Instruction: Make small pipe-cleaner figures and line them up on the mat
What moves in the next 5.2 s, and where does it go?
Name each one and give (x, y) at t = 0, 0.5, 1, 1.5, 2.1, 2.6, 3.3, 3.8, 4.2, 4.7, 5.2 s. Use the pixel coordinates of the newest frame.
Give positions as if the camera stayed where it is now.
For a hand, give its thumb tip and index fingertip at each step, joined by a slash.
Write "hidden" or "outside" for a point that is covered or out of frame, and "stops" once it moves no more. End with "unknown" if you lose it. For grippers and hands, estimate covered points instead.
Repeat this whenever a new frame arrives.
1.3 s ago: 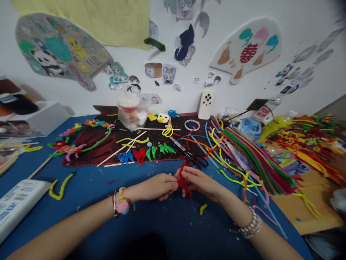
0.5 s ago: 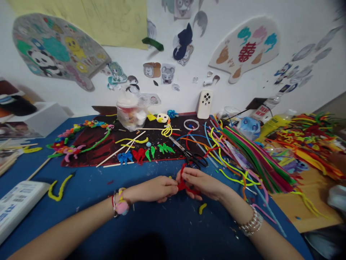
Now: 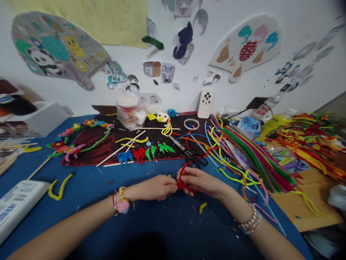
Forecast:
red pipe-cleaner figure: (181, 183) (180, 182) (179, 176) (173, 179) (180, 180) (182, 177) (180, 171) stops
left hand: (179, 188)/(171, 196) (178, 185)/(169, 191) (177, 179)/(171, 185) (172, 183)/(167, 189) (177, 184)/(177, 193) (183, 183)/(182, 184) (186, 178)/(179, 184) (184, 174)/(178, 183) (181, 170)/(176, 181) (182, 171)/(177, 180) (180, 173)/(176, 181)
right hand: (182, 177)/(179, 179) (188, 169)/(186, 169) (188, 176)/(188, 180) (182, 181)/(184, 183) (178, 180)/(177, 183) (179, 174)/(179, 178) (178, 167)/(181, 173) (180, 164)/(181, 170) stops

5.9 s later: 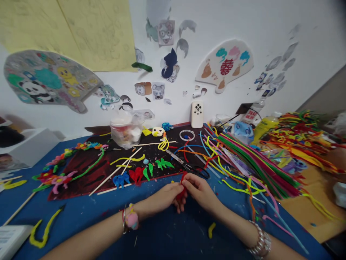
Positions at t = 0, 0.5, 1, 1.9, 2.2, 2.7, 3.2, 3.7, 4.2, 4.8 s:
red pipe-cleaner figure: (181, 191) (178, 184) (170, 184) (180, 182) (177, 176) (182, 181) (181, 181) (183, 183) (181, 184) (183, 186)
left hand: (185, 185)/(186, 198) (179, 179)/(179, 188) (173, 176)/(177, 184) (182, 184)/(181, 190) (174, 180)/(175, 186) (173, 190)/(177, 182) (172, 190)/(177, 185) (174, 193)/(178, 191) (178, 189)/(179, 196) (178, 191)/(177, 195)
right hand: (182, 181)/(184, 187) (190, 180)/(189, 182) (197, 169)/(192, 165) (187, 178)/(190, 170) (183, 182)/(181, 177) (180, 185)/(177, 189) (181, 183)/(177, 185) (183, 181)/(184, 191) (183, 182)/(183, 182) (183, 184)/(186, 195)

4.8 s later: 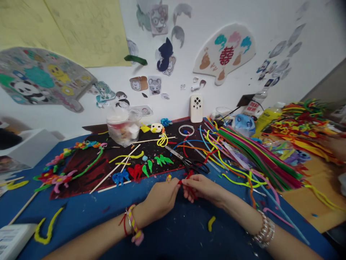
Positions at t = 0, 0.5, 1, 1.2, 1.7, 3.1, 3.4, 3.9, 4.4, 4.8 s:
red pipe-cleaner figure: (182, 182) (185, 184) (182, 183) (182, 181) (181, 181) (182, 178) (181, 178) (181, 193) (181, 181) (180, 189)
left hand: (177, 187)/(177, 191) (176, 191)/(177, 193) (173, 188)/(174, 190) (176, 188)/(175, 191) (179, 186)/(178, 199) (182, 184)/(181, 186) (175, 186)/(175, 188) (183, 193)/(184, 202) (178, 188)/(177, 193) (183, 186)/(185, 193)
right hand: (181, 180)/(185, 190) (186, 187)/(187, 189) (182, 183)/(183, 185) (182, 182)/(186, 188) (180, 182)/(187, 188) (184, 181)/(185, 184) (181, 182)/(183, 186) (188, 195)/(183, 194) (183, 186)/(182, 189) (186, 184)/(183, 186)

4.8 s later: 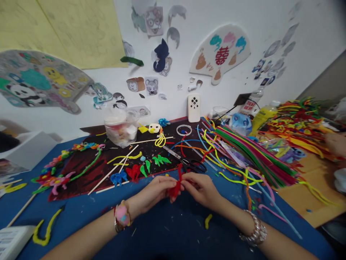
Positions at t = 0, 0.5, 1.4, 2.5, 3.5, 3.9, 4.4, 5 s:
red pipe-cleaner figure: (176, 188) (177, 183) (177, 187) (177, 182) (179, 186) (180, 185) stops
left hand: (179, 185)/(182, 192) (177, 182)/(178, 184) (177, 191)/(178, 191) (181, 190)/(179, 186) (181, 187)/(181, 187) (181, 183)/(182, 188) (182, 183)/(183, 195) (175, 183)/(171, 194)
right hand: (183, 183)/(180, 185) (180, 182)/(178, 179) (176, 188)/(177, 187) (178, 187)/(178, 182) (179, 181)/(179, 181) (182, 178)/(181, 179) (184, 177)/(182, 178) (182, 185)/(182, 191)

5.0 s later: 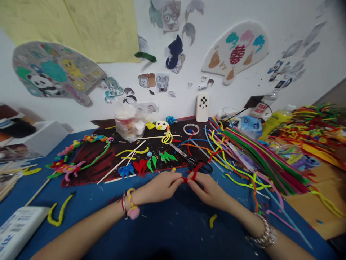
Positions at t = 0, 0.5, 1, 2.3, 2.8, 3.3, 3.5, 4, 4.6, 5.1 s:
red pipe-cleaner figure: (187, 180) (188, 176) (186, 178) (178, 164) (172, 159) (172, 163) (172, 166) (172, 167) stops
black-handled scissors: (189, 160) (189, 160) (189, 160) (193, 160) (198, 160) (188, 175) (186, 178) stops
left hand: (183, 180)/(178, 190) (188, 183)/(184, 184) (186, 177)/(186, 190) (177, 166)/(182, 173) (172, 161)/(176, 167) (170, 163)/(168, 177) (171, 166)/(168, 178) (172, 168)/(164, 180) (173, 167)/(165, 179) (172, 170)/(164, 181)
right hand: (189, 182)/(189, 189) (193, 175)/(191, 184) (188, 180)/(187, 192) (201, 171)/(204, 169) (198, 178)/(199, 164) (196, 195)/(191, 188) (198, 199)/(189, 193) (196, 201)/(188, 195) (193, 202)/(189, 200) (192, 204)/(191, 202)

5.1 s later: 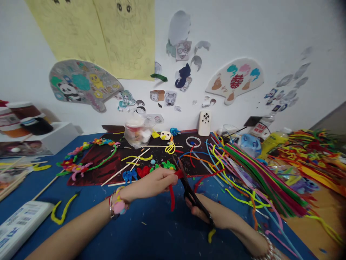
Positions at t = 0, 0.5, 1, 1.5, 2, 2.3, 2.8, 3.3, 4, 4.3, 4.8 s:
red pipe-cleaner figure: (177, 176) (177, 176) (178, 178) (178, 176) (183, 181) (186, 195) (189, 194) (188, 194) (189, 196) (189, 196) (189, 199)
black-handled scissors: (187, 187) (187, 187) (188, 185) (188, 185) (190, 176) stops
left hand: (177, 177)/(169, 186) (178, 177)/(170, 186) (179, 180)/(170, 190) (180, 177)/(173, 190) (185, 183)/(187, 190) (192, 197)/(189, 206) (191, 195)/(190, 204) (191, 196)/(190, 204) (192, 198)/(189, 207) (192, 199)/(188, 208) (192, 201)/(186, 210)
right hand: (193, 212)/(192, 211) (190, 210)/(192, 210) (200, 212)/(192, 210) (202, 216)/(184, 207) (202, 183)/(200, 175) (192, 191)/(188, 189) (196, 187)/(193, 178) (198, 181)/(196, 188) (200, 176)/(201, 187) (194, 190)/(192, 183) (201, 182)/(209, 186)

